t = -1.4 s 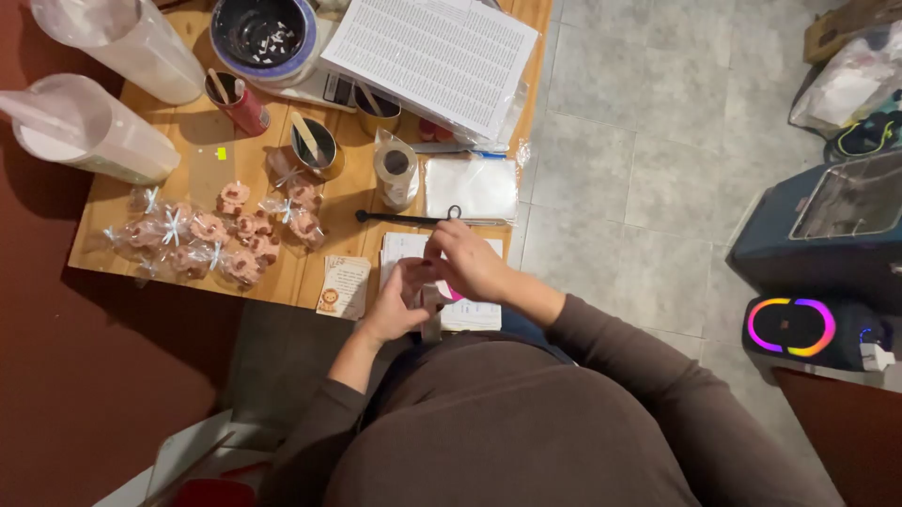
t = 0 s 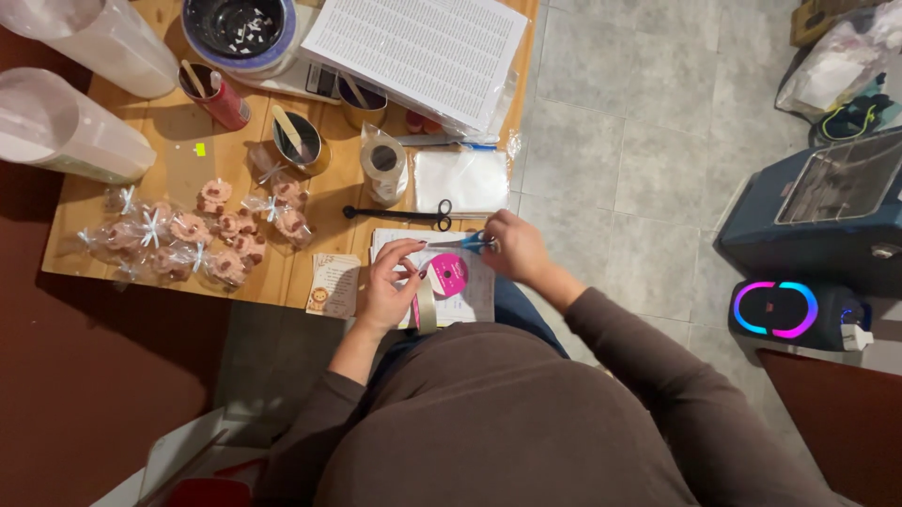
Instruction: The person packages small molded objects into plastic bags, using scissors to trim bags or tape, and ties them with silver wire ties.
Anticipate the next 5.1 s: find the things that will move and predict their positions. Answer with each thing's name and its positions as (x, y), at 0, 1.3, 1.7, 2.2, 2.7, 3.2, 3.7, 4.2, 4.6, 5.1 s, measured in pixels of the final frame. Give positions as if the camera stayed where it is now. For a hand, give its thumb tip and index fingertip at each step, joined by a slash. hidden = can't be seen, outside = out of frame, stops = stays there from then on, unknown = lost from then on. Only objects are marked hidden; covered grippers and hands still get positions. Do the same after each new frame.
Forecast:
blue-handled scissors: (472, 244) (471, 258) (478, 261) (469, 260) (436, 263) (433, 258) (422, 253) (429, 248) stops
roll of clear tape: (423, 306) (430, 311) (432, 310) (429, 311) (420, 305) (416, 303) (412, 279) stops
left hand: (421, 274)/(424, 247) (428, 282)/(431, 244) (433, 283)/(439, 241) (427, 284)/(428, 238) (413, 279)/(402, 229) (408, 268)/(390, 227) (397, 259)/(370, 219) (380, 273)/(345, 225) (420, 294)/(399, 236) (393, 191)/(385, 164)
right hand: (488, 249)/(487, 239) (480, 270)/(485, 263) (495, 279)/(498, 255) (486, 269)/(488, 258) (458, 271)/(464, 260) (453, 267)/(456, 253) (439, 257)/(434, 243) (430, 225)/(432, 228) (436, 249)/(444, 251) (419, 175)/(411, 109)

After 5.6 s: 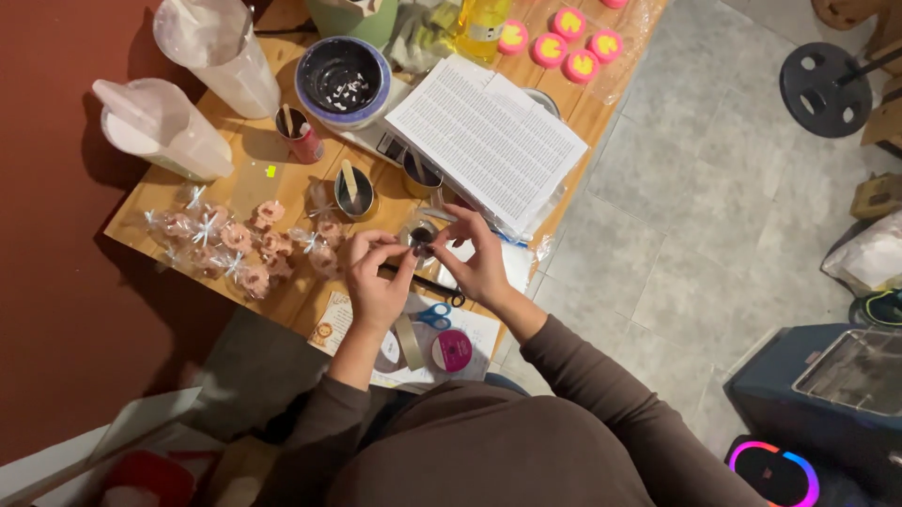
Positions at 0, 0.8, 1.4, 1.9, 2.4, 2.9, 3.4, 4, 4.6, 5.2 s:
left hand: (414, 252)/(405, 252) (413, 246)/(401, 213) (415, 248)/(397, 215) (409, 247)/(408, 224) (413, 255)/(408, 239) (413, 253)/(413, 235) (410, 258)/(411, 237) (414, 259)/(414, 236) (436, 271)/(396, 207) (430, 271)/(396, 207)
right hand: (432, 247)/(446, 206) (429, 236)/(434, 182) (417, 222)/(420, 170) (431, 240)/(441, 180) (436, 242)/(432, 191) (420, 243)/(428, 188) (429, 236)/(427, 238) (428, 233)/(429, 238) (418, 249)/(437, 223) (415, 247)/(438, 181)

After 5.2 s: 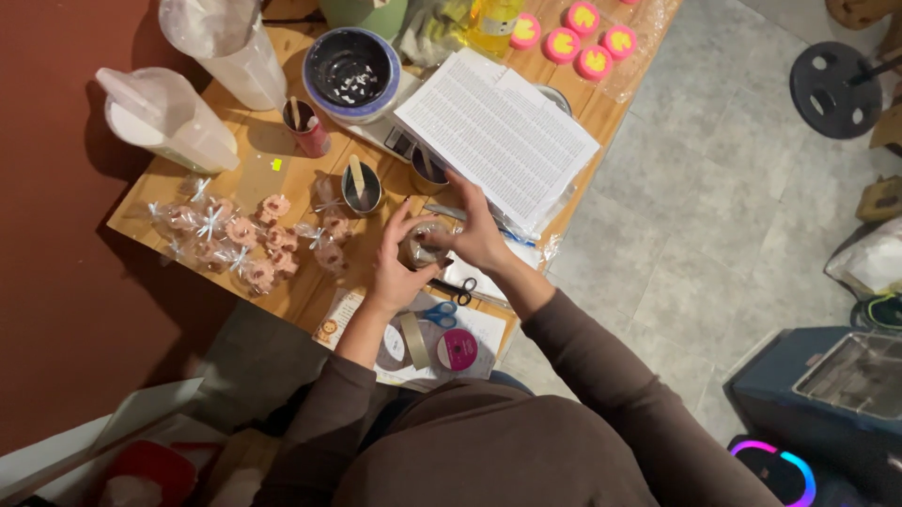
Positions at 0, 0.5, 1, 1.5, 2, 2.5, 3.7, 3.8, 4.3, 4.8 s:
clear plastic bag: (426, 242) (428, 246) (428, 235) (432, 228) (386, 302) (354, 348) (327, 373) (326, 349) (246, 398) (250, 378)
small peach molded figure: (275, 207) (275, 207) (275, 207) (275, 207) (275, 207) (275, 207) (275, 207) (275, 207) (275, 207) (284, 190)
left hand: (439, 264)/(408, 198) (444, 268)/(410, 203) (408, 231)/(409, 220) (405, 214)/(407, 199) (281, 332)/(277, 308) (250, 368)/(259, 312) (324, 322)/(311, 338) (307, 323)/(301, 331) (232, 421)/(237, 389) (230, 398)/(230, 371)
right hand: (425, 239)/(450, 172) (447, 196)/(465, 175) (444, 220)/(440, 212) (462, 191)/(451, 184) (501, 286)/(465, 256) (448, 399)/(435, 380) (402, 361)/(371, 342) (399, 337)/(355, 331) (460, 324)/(449, 311) (299, 191)/(287, 172)

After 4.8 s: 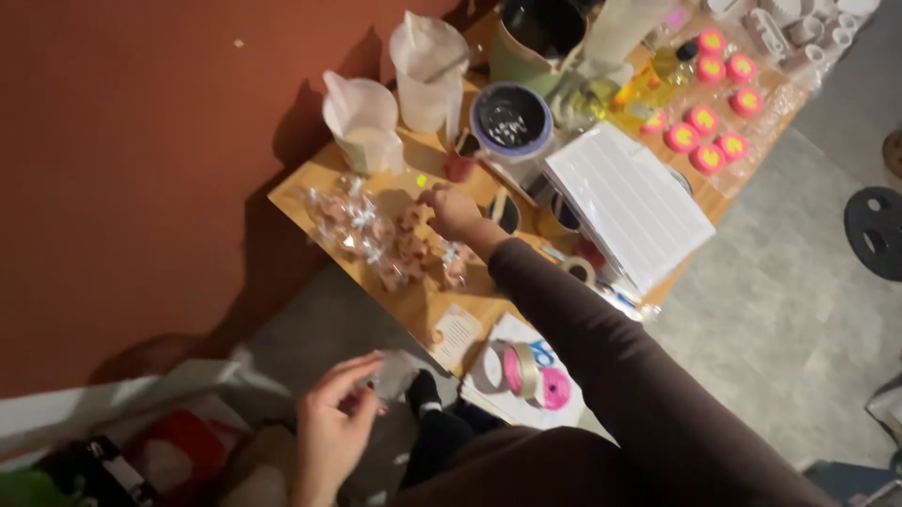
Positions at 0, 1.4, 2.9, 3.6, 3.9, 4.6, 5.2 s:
clear plastic bag: (393, 375) (492, 289) (645, 324) (645, 346) (638, 346) (643, 385) (578, 343)
small peach molded figure: (417, 215) (521, 291) (704, 365) (674, 379) (642, 357) (640, 414) (576, 392)
left hand: (370, 390)/(379, 364) (466, 301)/(473, 260) (550, 270)/(603, 282) (572, 274)/(633, 310) (564, 280)/(627, 318) (616, 404)/(633, 332) (553, 313)/(585, 312)
right hand: (428, 220)/(422, 201) (543, 313)/(512, 265) (697, 374)/(696, 349) (677, 374)/(675, 363) (702, 379)/(655, 345) (669, 363)/(653, 351) (674, 321)/(667, 263)

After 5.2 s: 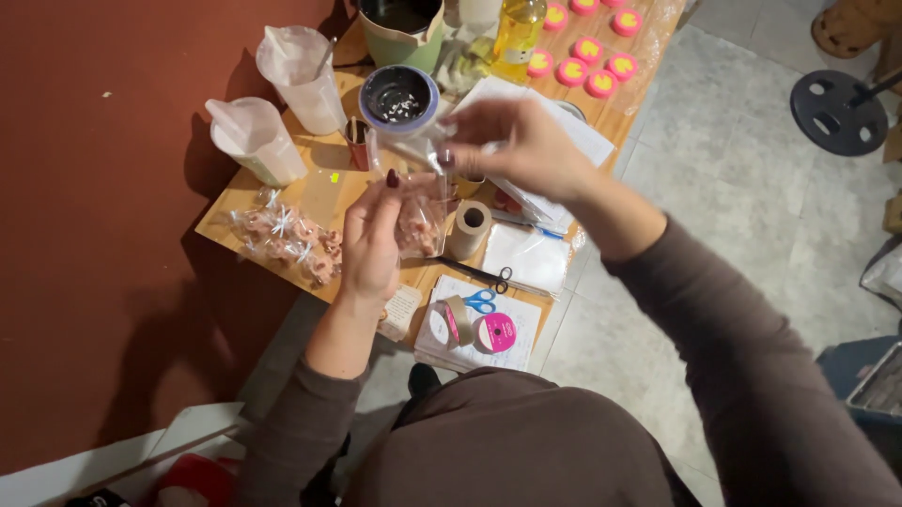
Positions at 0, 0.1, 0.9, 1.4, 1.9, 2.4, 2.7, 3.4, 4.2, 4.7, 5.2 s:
clear plastic bag: (411, 197) (409, 199) (413, 213) (412, 215) (413, 226) (421, 220) (434, 265) (574, 299) (543, 301) (553, 287) (553, 283)
small peach molded figure: (421, 234) (418, 238) (422, 239) (422, 236) (425, 243) (433, 242) (446, 286) (565, 305) (542, 312) (549, 303) (551, 296)
left hand: (391, 183)/(423, 181) (387, 183)/(425, 183) (381, 196)/(407, 190) (387, 201)/(400, 185) (381, 205)/(400, 198) (409, 256)/(424, 223) (414, 272)/(431, 266) (463, 336)/(461, 300) (453, 360)/(441, 336) (469, 392)/(460, 387) (482, 416)/(475, 415)
right hand: (450, 144)/(439, 110) (443, 186)/(439, 171) (446, 179)/(444, 165) (450, 167)/(439, 168) (461, 208)/(441, 171) (454, 183)/(439, 196) (461, 240)/(454, 251) (597, 280)/(585, 285) (551, 281)/(547, 288) (578, 279)/(577, 265) (560, 289)/(559, 285)

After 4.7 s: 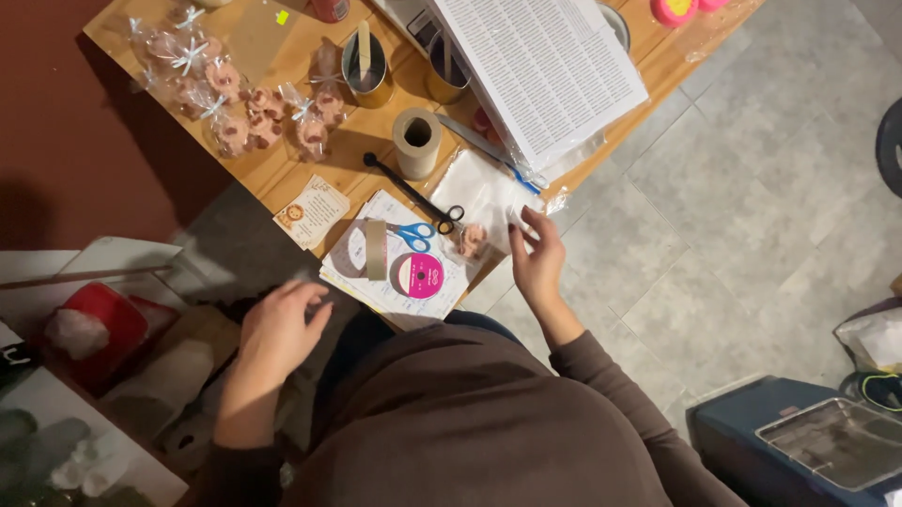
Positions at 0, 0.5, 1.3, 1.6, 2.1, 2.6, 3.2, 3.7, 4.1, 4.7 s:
black wick trimmer: (411, 193) (411, 193) (400, 186) (458, 223) (558, 304) (557, 312) (548, 319) (547, 372) (504, 322) (516, 269)
left hand: (329, 305)/(322, 296) (342, 331)/(338, 326) (334, 336)/(331, 324) (368, 319)/(367, 313) (439, 241)/(445, 242) (455, 253)/(457, 257) (446, 273)/(452, 271) (357, 318)/(358, 306) (376, 294)/(375, 288) (401, 220)/(395, 219)
right hand: (514, 226)/(523, 210) (475, 233)/(476, 228) (416, 199)/(428, 199) (499, 253)/(506, 255) (580, 344)/(578, 346) (579, 348)/(577, 352) (570, 352)/(568, 356) (560, 389)/(535, 365) (545, 364)/(538, 352) (534, 320)/(529, 316)

